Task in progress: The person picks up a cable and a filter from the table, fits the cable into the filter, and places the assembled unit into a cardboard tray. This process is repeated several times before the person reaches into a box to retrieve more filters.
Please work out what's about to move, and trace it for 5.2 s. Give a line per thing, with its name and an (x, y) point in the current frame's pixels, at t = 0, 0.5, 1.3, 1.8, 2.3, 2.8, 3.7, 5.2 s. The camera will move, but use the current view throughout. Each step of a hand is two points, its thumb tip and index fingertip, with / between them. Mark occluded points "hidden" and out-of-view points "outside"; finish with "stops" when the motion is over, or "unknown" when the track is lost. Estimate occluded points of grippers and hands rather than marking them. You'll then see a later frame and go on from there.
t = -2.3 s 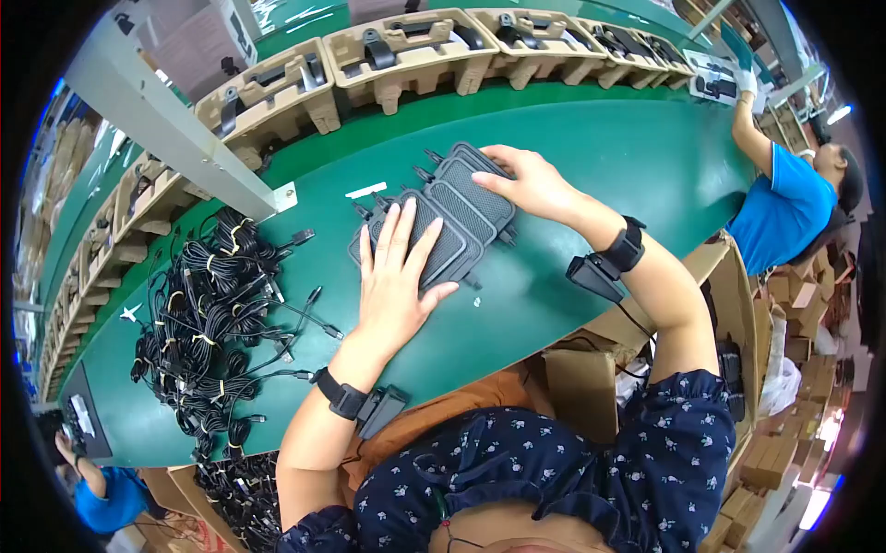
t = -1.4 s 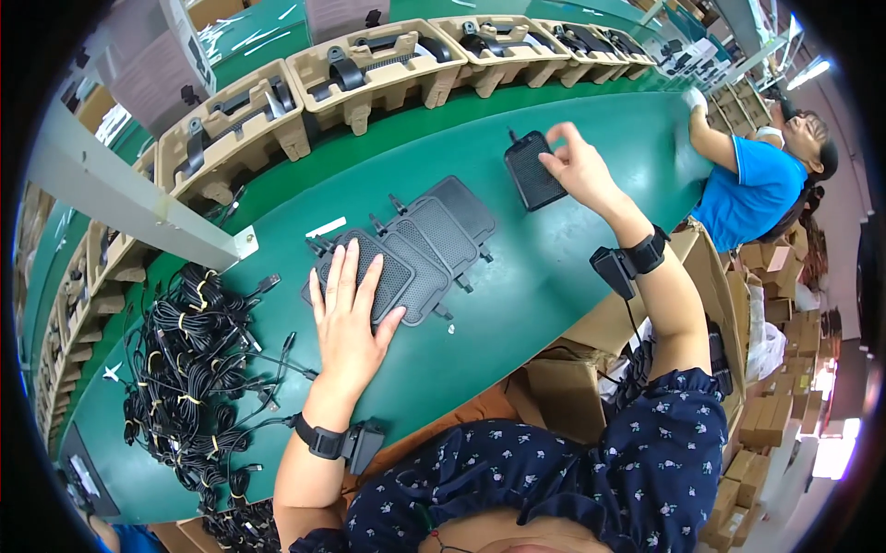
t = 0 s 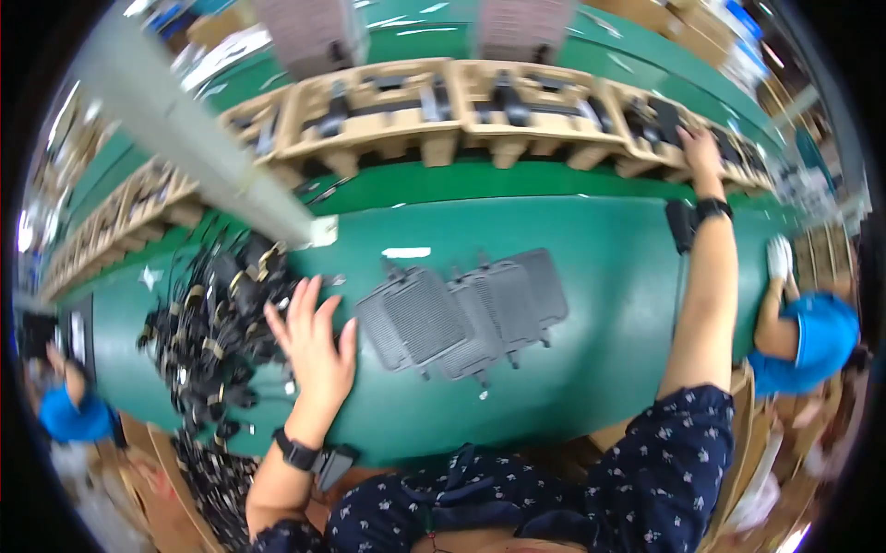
black mesh filter pad: (422, 315) (422, 315) (422, 315) (422, 315) (422, 315) (422, 315) (422, 315) (405, 275)
coiled black cable: hidden (270, 282) (329, 334) (412, 367) (665, 112) hidden hidden hidden
left hand: (349, 326)/(337, 300) (360, 324)/(343, 303) (315, 318)/(322, 306) (420, 330)/(441, 322) (360, 289)/(360, 276) (343, 298)/(344, 287) (369, 283)/(370, 281) (427, 317)/(442, 308)
right hand: (681, 125)/(695, 130) (290, 259)/(299, 243) (353, 371)/(328, 341) (429, 372)/(381, 330) (681, 88)/(687, 92) (625, 87)/(641, 90) (617, 99)/(627, 102) (470, 269)/(464, 250)

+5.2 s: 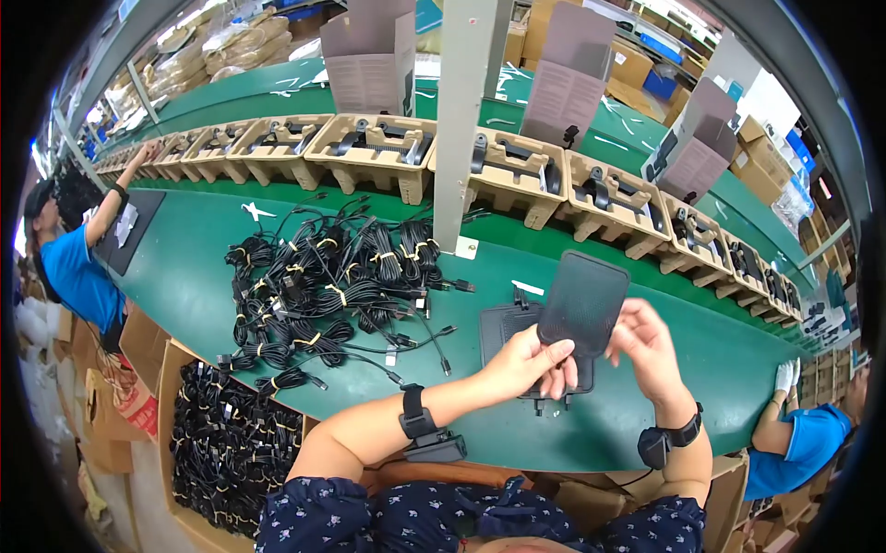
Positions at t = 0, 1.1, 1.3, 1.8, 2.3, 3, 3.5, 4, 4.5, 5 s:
black mesh filter pad: (583, 304) (709, 242) stops
coiled black cable: hidden hidden hidden hidden (475, 253) (549, 286) (540, 373) (656, 276) (702, 226) (678, 211)
left hand: (573, 348)/(578, 349) (487, 294)/(484, 291) (499, 295)/(494, 292) (518, 312)/(516, 286) (509, 294)/(506, 287) (522, 301)/(545, 313) (535, 381)/(518, 395) (527, 324)/(530, 323) (470, 287)/(471, 279) (455, 284)/(457, 277)
right hand: (624, 319)/(620, 306) (719, 245)/(728, 245) (673, 223)/(675, 218) (397, 248)/(410, 229) (463, 263)/(468, 220) (540, 298)/(550, 244) (533, 398)/(547, 374) (568, 340)/(571, 310) (707, 223)/(709, 226) (676, 211)/(681, 219)

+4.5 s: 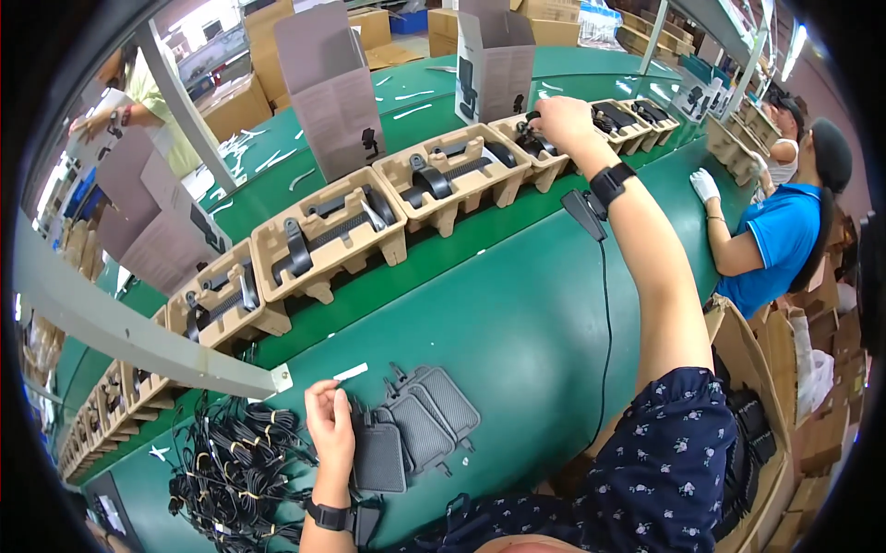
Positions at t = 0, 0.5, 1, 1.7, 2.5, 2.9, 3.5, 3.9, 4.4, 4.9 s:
black mesh filter pad: (378, 456) (378, 456) (378, 456) (378, 456) (346, 474) (326, 439) (518, 122) (487, 130) (458, 156) (458, 156)
coiled black cable: (534, 124) (501, 127) (506, 133) hidden hidden hidden hidden hidden hidden hidden
coiled black cable: hidden hidden hidden hidden hidden hidden (183, 473) (174, 498) (220, 455) (237, 444)
left hand: (340, 393)/(335, 386) (326, 401)/(324, 393) (318, 406)/(317, 399) (312, 401)/(310, 393) (307, 383)/(307, 377) (229, 447)/(209, 443) (192, 470)/(180, 472) (176, 495)/(168, 490) (236, 462)/(213, 450) (252, 463)/(225, 435)
right hand: (538, 118)/(543, 118) (498, 130)/(510, 131) (511, 139)/(516, 136) (457, 179)/(454, 163) (392, 476)/(346, 466) (365, 424)/(345, 420) (541, 116)/(548, 108) (500, 113)/(509, 98) (421, 180)/(414, 167) (251, 456)/(233, 438)

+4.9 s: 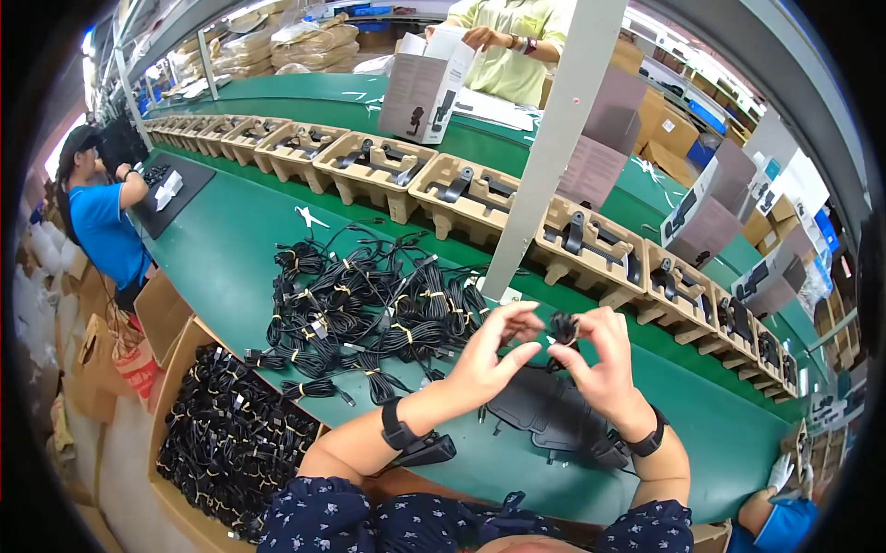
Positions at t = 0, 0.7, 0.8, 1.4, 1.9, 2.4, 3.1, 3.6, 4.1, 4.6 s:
black mesh filter pad: (521, 397) (521, 397) (521, 397) (521, 397) (521, 397) (521, 397) (521, 397) (521, 397) (521, 397) (488, 367)
coiled black cable: (562, 332) (543, 397) (554, 394) (742, 302) (719, 295) hidden hidden hidden hidden hidden
coiled black cable: hidden hidden hidden hidden hidden hidden hidden hidden (426, 255) (484, 302)
left hand: (541, 352)/(540, 311) (553, 404)/(568, 394) (551, 403)/(566, 392) (495, 353)/(502, 331) (483, 346)/(491, 325) (477, 342)/(487, 325) (471, 313)/(479, 303) (450, 286)/(442, 269) (434, 275)/(424, 241) (470, 323)/(484, 290)
right hand: (558, 349)/(569, 326) (551, 407)/(556, 378) (557, 411)/(558, 381) (747, 300)/(754, 302) (717, 297)/(723, 300) (724, 301)/(725, 300) (504, 402)/(515, 347) (501, 397)/(523, 343) (487, 388)/(520, 344) (481, 385)/(503, 335)

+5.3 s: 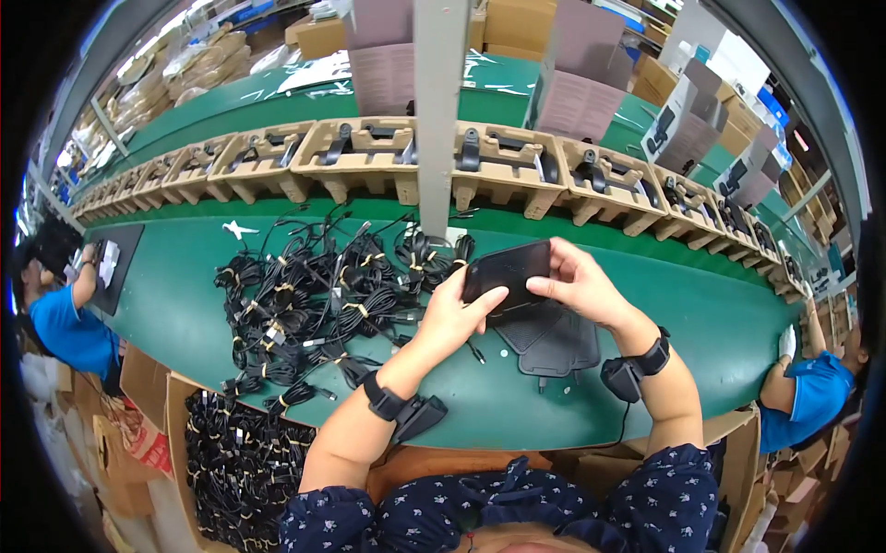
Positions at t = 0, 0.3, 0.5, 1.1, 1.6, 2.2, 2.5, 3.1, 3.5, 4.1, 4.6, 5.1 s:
black mesh filter pad: (508, 276) (587, 209) (702, 170) (696, 198) hidden hidden hidden (712, 195) stops
coiled black cable: (464, 254) (457, 259) (455, 270) (455, 278) (499, 297) (517, 240) (508, 285) (555, 285) (693, 193) (689, 193) (669, 178) hidden
coiled black cable: hidden hidden hidden hidden hidden hidden hidden hidden (433, 265) (417, 265) (403, 267) (414, 263)
left hand: (510, 295)/(497, 283) (479, 287)/(471, 274) (463, 285)/(460, 279) (458, 290)/(456, 279) (486, 309)/(486, 290) (527, 318)/(519, 284) (512, 310)/(514, 312) (454, 283)/(452, 271) (439, 289)/(421, 260) (420, 283)/(408, 266) (407, 281)/(396, 269) (409, 278)/(398, 265)
right hand: (532, 286)/(532, 269) (602, 227)/(606, 218) (705, 186)/(711, 183) (707, 205)/(714, 205) (542, 268)/(528, 230) (519, 228)/(499, 230) (523, 282)/(517, 276) (571, 293)/(555, 267) (692, 200)/(695, 197) (691, 192)/(698, 195) (668, 182)/(675, 188) (683, 184)/(687, 182)

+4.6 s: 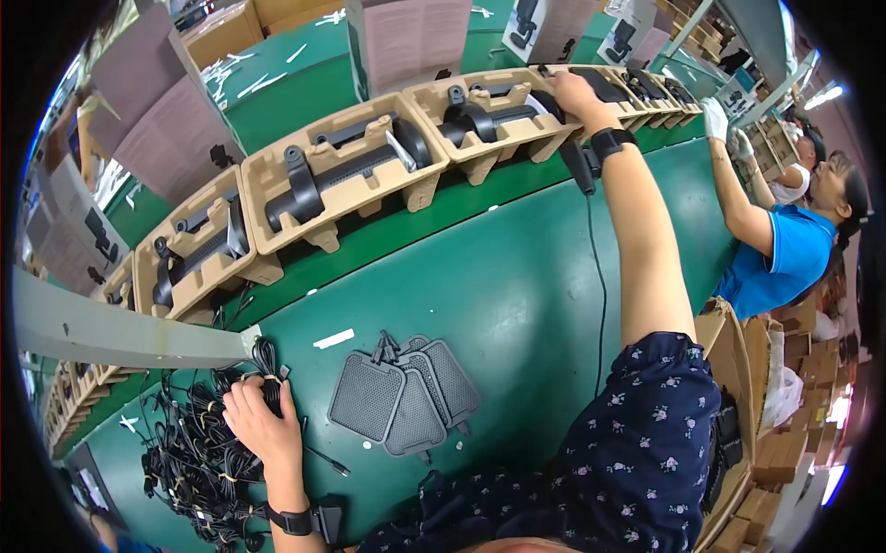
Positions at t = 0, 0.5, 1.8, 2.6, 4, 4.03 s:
black mesh filter pad: (367, 395) (367, 395) (545, 61) (537, 82) stops
coiled black cable: (267, 376) (276, 361) (309, 378) (285, 390) (302, 480) (303, 481)
left hand: (281, 386)/(261, 384) (282, 378)/(262, 375) (307, 389)/(301, 380) (285, 406)/(274, 391) (302, 452)/(311, 451) (304, 455)/(312, 453)
right hand: (546, 77)/(557, 81) (566, 72)/(570, 68) (560, 46)/(575, 34) (323, 393)/(287, 350) (326, 482)/(276, 475) (328, 483)/(279, 475)

